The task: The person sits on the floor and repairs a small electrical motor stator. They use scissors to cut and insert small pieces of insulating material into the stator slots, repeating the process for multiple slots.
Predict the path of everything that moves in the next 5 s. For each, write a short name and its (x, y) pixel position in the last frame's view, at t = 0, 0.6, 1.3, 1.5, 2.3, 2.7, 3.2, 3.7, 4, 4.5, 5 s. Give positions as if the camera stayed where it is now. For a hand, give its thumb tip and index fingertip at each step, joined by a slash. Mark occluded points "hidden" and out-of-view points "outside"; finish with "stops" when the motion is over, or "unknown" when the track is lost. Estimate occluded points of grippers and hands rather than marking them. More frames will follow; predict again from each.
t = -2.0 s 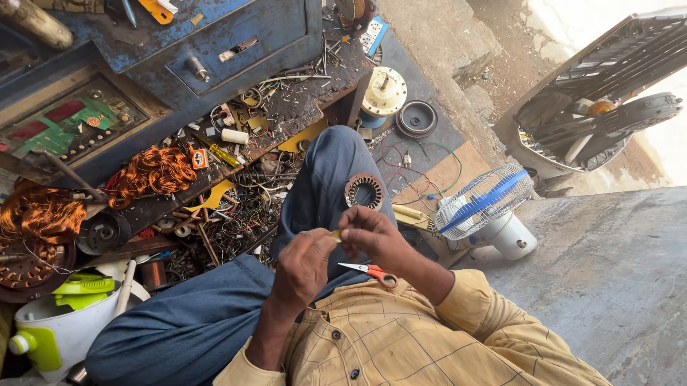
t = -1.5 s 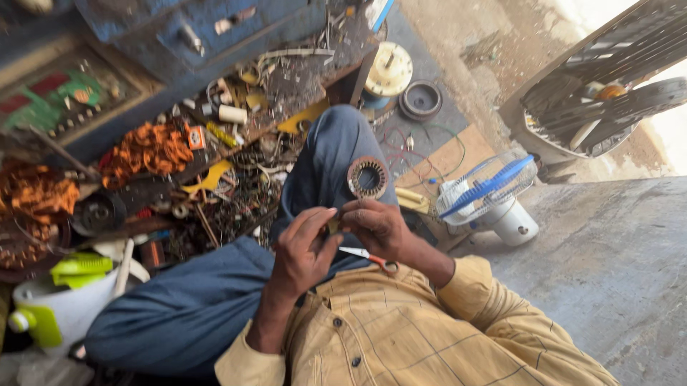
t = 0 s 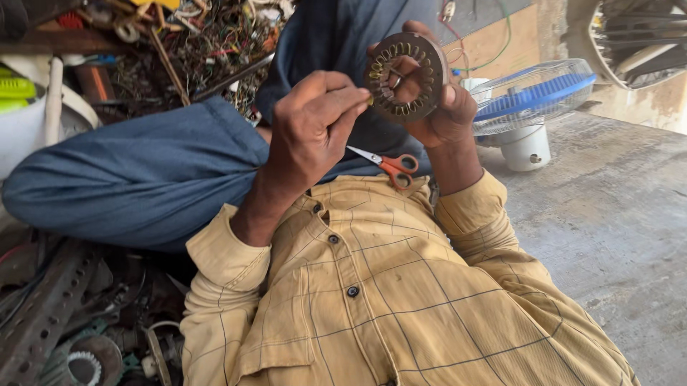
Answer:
round slotted metal stator: (406, 76) (388, 75) (385, 76) (382, 76) (386, 75) (383, 79) (382, 82) (382, 84) (385, 66) (361, 61) (384, 76)
small yellowish insulation piece: (369, 100) (363, 75) hidden hidden hidden (355, 77) hidden hidden hidden hidden hidden
left hand: (365, 101)/(363, 89) (347, 83)/(357, 69) (353, 72)/(352, 67) (351, 73)/(351, 63) (353, 92)/(361, 58) (351, 79)/(346, 68) (354, 82)/(351, 74) (354, 79)/(351, 80) (367, 115)/(350, 75) (361, 102)/(351, 69) (371, 108)/(371, 87)
right hand: (450, 94)/(409, 22) (415, 98)/(398, 33) (410, 87)/(393, 56) (408, 84)/(394, 60) (413, 80)/(394, 53) (410, 88)/(392, 56) (407, 91)/(390, 60) (410, 91)/(390, 62) (414, 74)/(402, 36) (382, 71)/(385, 40) (380, 76)/(389, 30)

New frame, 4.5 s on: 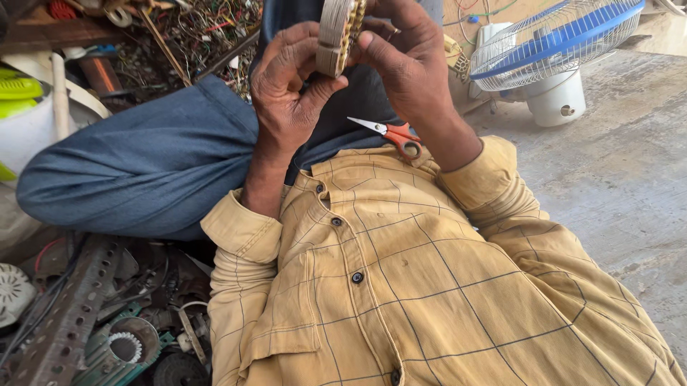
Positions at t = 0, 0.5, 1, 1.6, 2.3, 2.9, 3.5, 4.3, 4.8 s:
round slotted metal stator: (339, 32) (368, 46) (383, 48) (402, 36) (403, 46) (396, 51) (380, 68) (371, 74) (372, 76)
orange-handled scissors: (391, 132) (391, 132) (391, 132) (391, 132) (256, 72) (312, 51) (322, 107) (267, 90) (294, 84)
left hand: (344, 80)/(329, 43) (358, 84)/(353, 62) (344, 48)/(338, 47) (360, 137)/(362, 132) (296, 72)/(277, 65) (342, 50)/(337, 43) (347, 91)/(338, 77) (299, 82)/(296, 76) (322, 76)/(319, 77)
right hand: (365, 40)/(365, 3) (366, 46)/outside (372, 45)/outside (386, 45)/outside (384, 45)/outside (381, 48)/outside (356, 75)/(371, 49) (348, 72)/(345, 32) (353, 69)/(357, 31)

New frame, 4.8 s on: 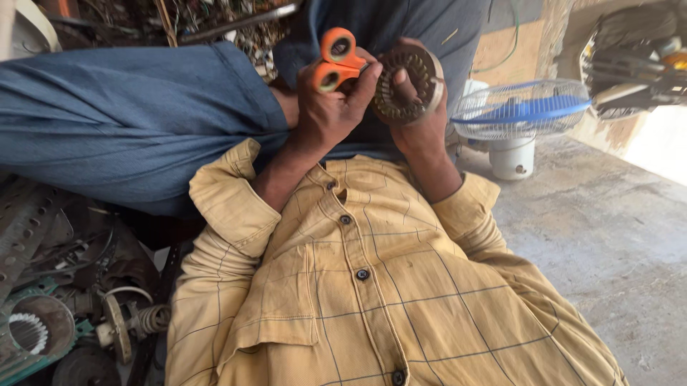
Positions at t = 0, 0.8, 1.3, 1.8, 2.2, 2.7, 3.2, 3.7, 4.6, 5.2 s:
round slotted metal stator: (407, 84) (442, 57) (443, 49) stops
orange-handled scissors: (348, 66) (406, 141) (406, 141) (406, 141) (406, 141) (406, 141) (406, 141) (406, 141) (393, 129) (379, 123)
small yellowish insulation piece: hidden hidden hidden hidden (414, 63) (398, 100) (397, 103) (399, 99) (374, 75) (368, 71)
left hand: (376, 67)/(370, 68) (380, 122)/(366, 109) unknown
right hand: (400, 70)/(406, 40) (459, 44)/(463, 19) (435, 115)/(442, 98) (430, 72)/(442, 54) (420, 74)/(420, 58) (403, 100)/(394, 95) (406, 107)/(400, 101) (406, 108)/(401, 109) (398, 171)/(386, 116) (383, 158)/(375, 114)

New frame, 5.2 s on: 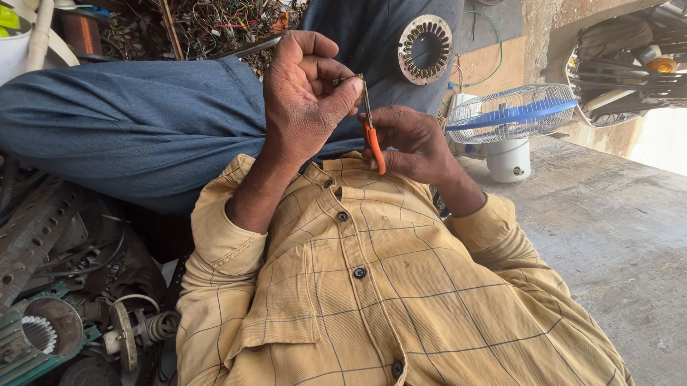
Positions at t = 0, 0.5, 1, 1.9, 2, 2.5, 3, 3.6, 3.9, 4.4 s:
orange-handled scissors: (370, 129) (378, 122) (376, 129) (401, 156) stops
small yellowish insulation piece: (355, 78) (364, 84) (364, 86) (383, 118) (384, 118) (385, 129) (384, 120) (387, 104) (381, 106) (381, 111)
left hand: (358, 81)/(332, 50) (360, 90)/(342, 59) (364, 90)/(347, 59) (372, 119)/(370, 108) (375, 123)/(374, 113) (381, 133)/(385, 125) (382, 124)/(383, 115) (386, 116)/(385, 105) (380, 114)/(378, 108) (375, 114)/(372, 113)
right hand: (376, 162)/(365, 120) (385, 154)/(379, 113) (381, 164)/(373, 115) (390, 149)/(392, 131) (391, 136)/(393, 120) (389, 133)/(383, 124) (389, 128)/(387, 122) (399, 107)/(398, 104) (397, 109)/(394, 106) (391, 115)/(388, 108)

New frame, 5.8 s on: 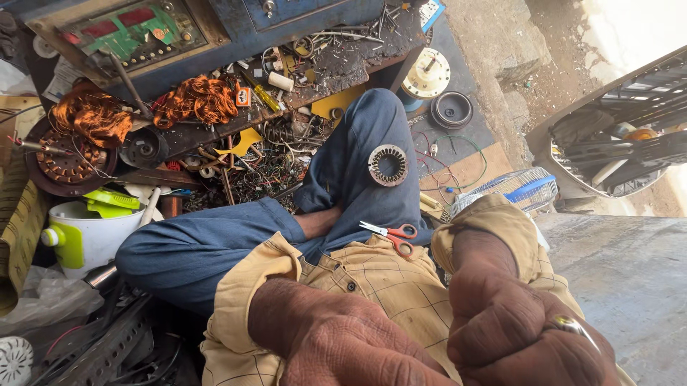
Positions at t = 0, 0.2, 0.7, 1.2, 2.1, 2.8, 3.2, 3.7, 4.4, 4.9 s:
orange-handled scissors: (391, 234) (391, 234) (391, 234) (375, 232) (345, 221) (341, 220) (340, 221) (339, 220) (373, 231) (365, 229)
small yellowish insulation piece: hidden hidden hidden (336, 189) (335, 191) (336, 191) (337, 195) (337, 196) (340, 189) (352, 208)
left hand: (379, 382)/(424, 378) (372, 376)/(416, 375) (376, 326)/(399, 321) (327, 191)/(328, 182) (334, 190)/(315, 170) (336, 192)/(319, 175) (339, 198)/(323, 179) (339, 199)/(325, 181) (335, 198)/(334, 193) (347, 214)/(346, 206)
right hand: (509, 362)/(521, 376) (513, 373)/outside (437, 289)/(430, 304) (392, 248)/(380, 238) (356, 250)/(344, 215) (353, 246)/(344, 214) (354, 245)/(346, 215) (355, 246)/(346, 214) (396, 247)/(393, 245) (357, 217)/(357, 209)

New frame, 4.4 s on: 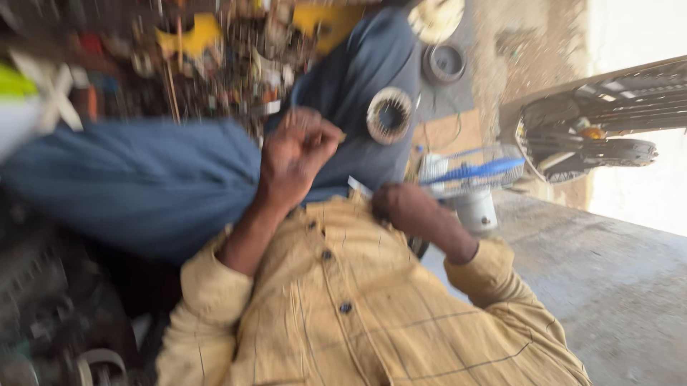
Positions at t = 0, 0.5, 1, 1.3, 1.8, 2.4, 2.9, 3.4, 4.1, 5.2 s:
orange-handled scissors: (366, 191) (386, 199) stops
small yellowish insulation piece: (340, 137) (351, 163) (349, 172) (348, 172) (347, 173) (350, 165) (346, 158) hidden hidden (358, 170)
left hand: (332, 147)/(333, 141) (343, 168)/(344, 159) (346, 176)/(344, 170) (346, 179)/(345, 176) (343, 175)/(343, 171) (351, 171)/(347, 165) (341, 165)/(340, 162) (406, 310)/(418, 314) (421, 356)/(422, 374) (350, 173)/(346, 164)
right hand: (380, 209)/(377, 205) (355, 174)/(357, 164) (355, 177)/(355, 173) (353, 179)/(348, 177) (354, 177)/(351, 174) (354, 164)/(352, 162) (353, 160)/(351, 159) (491, 321)/(472, 303) outside (368, 175)/(372, 166)

